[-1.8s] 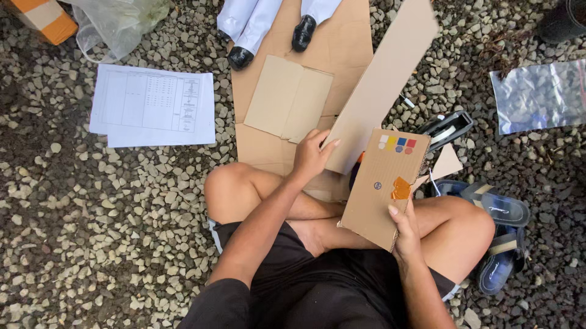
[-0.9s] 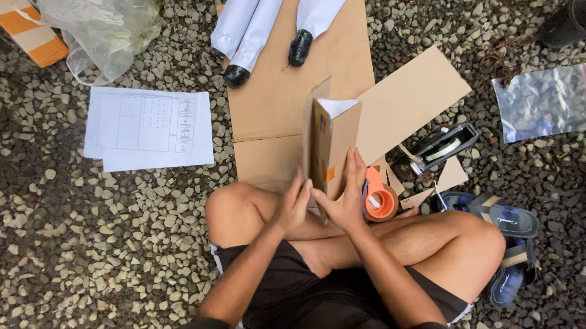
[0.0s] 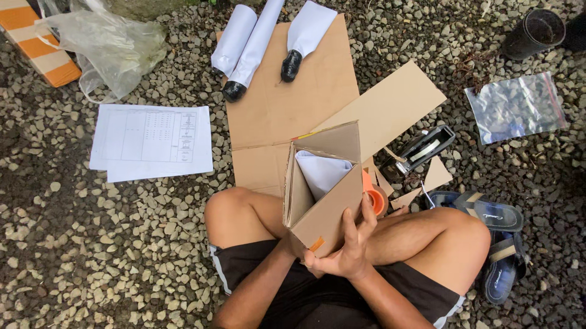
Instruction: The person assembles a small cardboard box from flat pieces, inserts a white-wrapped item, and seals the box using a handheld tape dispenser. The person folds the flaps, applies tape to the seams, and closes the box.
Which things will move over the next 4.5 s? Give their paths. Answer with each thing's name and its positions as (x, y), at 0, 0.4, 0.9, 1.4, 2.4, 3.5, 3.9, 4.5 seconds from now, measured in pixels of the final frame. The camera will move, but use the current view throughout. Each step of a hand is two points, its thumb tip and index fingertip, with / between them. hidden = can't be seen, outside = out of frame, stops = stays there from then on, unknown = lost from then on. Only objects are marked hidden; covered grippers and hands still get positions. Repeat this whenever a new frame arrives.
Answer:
triangular cardboard sleeve with orange tape and white-wrapped item: (326, 201) (325, 194) (317, 192) (315, 187) (334, 217) (341, 203) (352, 175) (351, 170)
small creased two-panel cardboard piece: (300, 160) (298, 160) (290, 174) (295, 173) (308, 203) (327, 209) (334, 185) (335, 188)
left hand: (310, 250)/(330, 200) (314, 255)/(330, 200) (310, 246)/(315, 188) (312, 228)/(293, 178) (340, 278)/(316, 194) (348, 208)/(302, 173) (346, 168)/(309, 145) (348, 176)/(307, 140)
right hand: (300, 254)/(349, 210) (306, 250)/(352, 196) (304, 257)/(342, 191) (331, 216)/(338, 181) (327, 289)/(368, 209) (342, 222)/(351, 188) (358, 170)/(340, 163) (357, 177)/(352, 151)

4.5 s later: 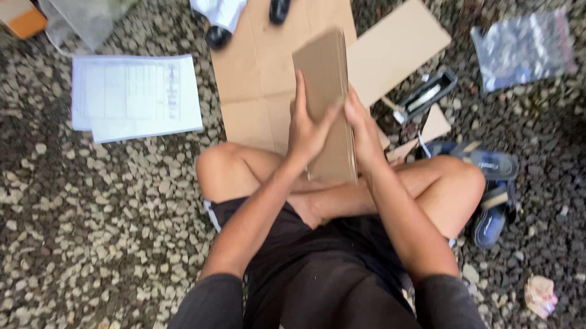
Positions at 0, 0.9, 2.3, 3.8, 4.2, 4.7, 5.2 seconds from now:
triangular cardboard sleeve with orange tape and white-wrapped item: (344, 101) (334, 192) (288, 97) (289, 89) (281, 95) (294, 102) (298, 109)
small creased two-panel cardboard piece: (324, 101) (326, 201) (279, 93) (277, 73) (271, 93) hidden hidden
left hand: (341, 105)/(297, 71) (329, 191)/(310, 152) (290, 70)/(259, 43) (291, 69)/(255, 58) (299, 96)/(260, 97) (296, 112)/(270, 95) (309, 126)/(300, 115)
right hand: (350, 105)/(345, 82) (343, 229)/(349, 172) (285, 101)/(288, 68) (292, 100)/(301, 94) (294, 121)/(298, 109) (305, 142)/(310, 115) (309, 148)/(313, 126)

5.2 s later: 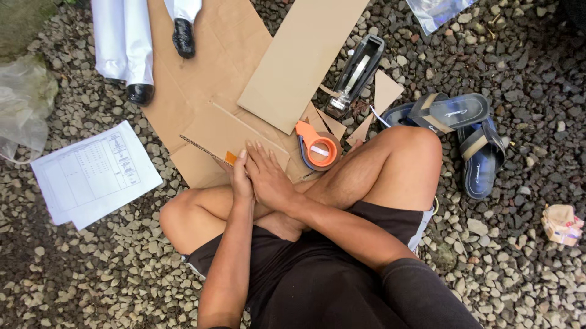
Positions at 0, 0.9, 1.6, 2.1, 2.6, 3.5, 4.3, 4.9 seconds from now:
long flat cardboard panel: (302, 55) (302, 55) (302, 55) (302, 55) (302, 55) (296, 42) (328, 5) (283, 26)
triangular cardboard sleeve with orange tape and white-wrapped item: (224, 142) (223, 177) (260, 190) (268, 183) (270, 178) (200, 122) (206, 130) (190, 144)
small creased two-panel cardboard piece: hidden (185, 132) (224, 165) (233, 159) (232, 148) hidden hidden hidden
left hand: (242, 153)/(234, 143) (234, 208)/(241, 175) (268, 232)/(268, 202) (267, 224)/(265, 191) (267, 213)/(261, 175) (196, 122)/(206, 120) (203, 137)/(213, 128) (189, 159)/(200, 139)
right hand: (250, 175)/(246, 151) (248, 182)/(247, 158) (289, 188)/(281, 169) (288, 180)/(280, 167) (285, 170)/(281, 154) (265, 87)/(298, 72) (291, 89)/(300, 72) (266, 77)/(286, 46)

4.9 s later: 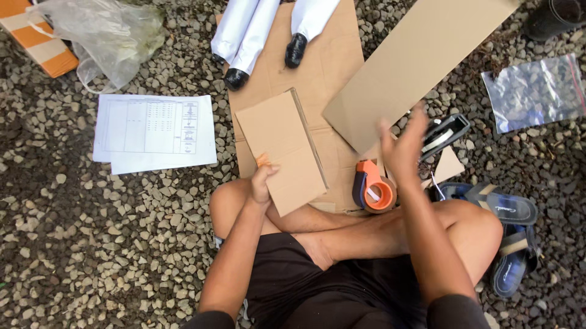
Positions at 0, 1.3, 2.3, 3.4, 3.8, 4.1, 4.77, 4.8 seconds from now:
triangular cardboard sleeve with orange tape and white-wrapped item: (281, 152) (322, 125) (299, 119) (322, 147) (315, 150) stops
left hand: (276, 165)/(289, 151) (313, 135)/(303, 101) (285, 152)/(290, 138) (307, 145)/(309, 129) (301, 146)/(305, 134) stops
right hand: (377, 124)/(407, 107) (332, 120)/(318, 118) (323, 141)/(327, 121) (323, 146)/(311, 145) (314, 151)/(306, 151) (314, 151)/(309, 154) (312, 156)/(310, 162) (312, 157)/(310, 162)

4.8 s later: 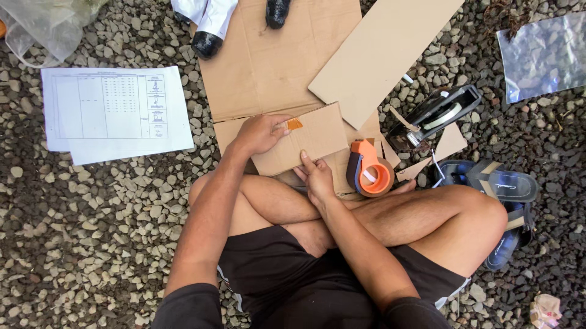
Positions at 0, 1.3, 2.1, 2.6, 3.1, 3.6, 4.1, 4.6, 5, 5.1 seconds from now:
triangular cardboard sleeve with orange tape and white-wrapped item: (301, 139) (335, 138) (363, 200) (370, 197) (350, 213) (333, 209) (347, 227) (364, 237) (355, 221) (349, 229)
small creased two-panel cardboard piece: hidden (359, 102) (334, 188) (338, 187) (323, 211) (309, 209) (322, 214) (327, 209) (307, 202) (307, 204)
left hand: (290, 131)/(293, 116) (285, 150)/(292, 127) (305, 219)/(308, 216) (314, 239)/(311, 220) (335, 266)/(314, 183) (334, 272)/(294, 195) (335, 295)/(303, 197) (337, 304)/(305, 200) (325, 295)/(285, 200) (326, 298)/(286, 204)
right hand: (301, 145)/(300, 150) (326, 156)/(330, 146) (381, 214)/(378, 207) (379, 215)/(382, 209) (352, 227)/(363, 193) (338, 270)/(354, 199) (351, 247)/(354, 205) (364, 257)/(353, 214) (368, 246)/(375, 205) (371, 261)/(383, 201)

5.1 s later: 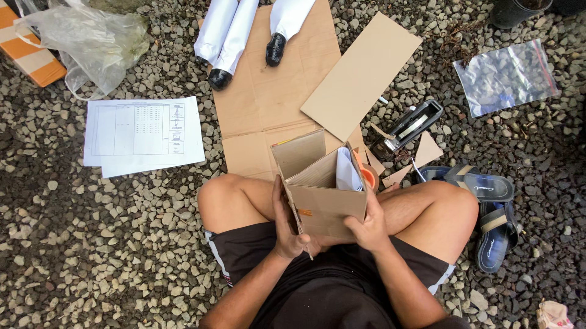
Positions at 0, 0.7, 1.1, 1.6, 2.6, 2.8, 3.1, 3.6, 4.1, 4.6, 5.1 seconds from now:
triangular cardboard sleeve with orange tape and white-wrapped item: (330, 199) (320, 201) (333, 195) (333, 199) (332, 199) (330, 193) (330, 188) (328, 185) (306, 151) (300, 125) (313, 111)
small creased two-panel cardboard piece: (291, 169) (285, 177) (303, 199) (310, 212) (310, 213) (309, 209) (316, 197) (317, 188) (291, 145) (285, 118) (299, 115)
left hand: (307, 238)/(277, 177) (301, 241)/(278, 183) (314, 241)/(290, 181) (323, 233)/(318, 213) (323, 226)/(320, 215) (320, 223)/(318, 214) (318, 202)/(316, 186) (319, 188)/(317, 175) (333, 172)/(330, 108) (337, 151)/(331, 101) (314, 121)/(285, 69)
right hand: (348, 221)/(359, 178) (352, 224)/(349, 184) (352, 223)/(357, 183) (361, 234)/(356, 183) (342, 245)/(343, 191) (343, 235)/(336, 189) (325, 204)/(348, 160) (328, 192)/(349, 150) (296, 165)/(329, 126) (339, 146)/(331, 106) (304, 121)/(317, 103)

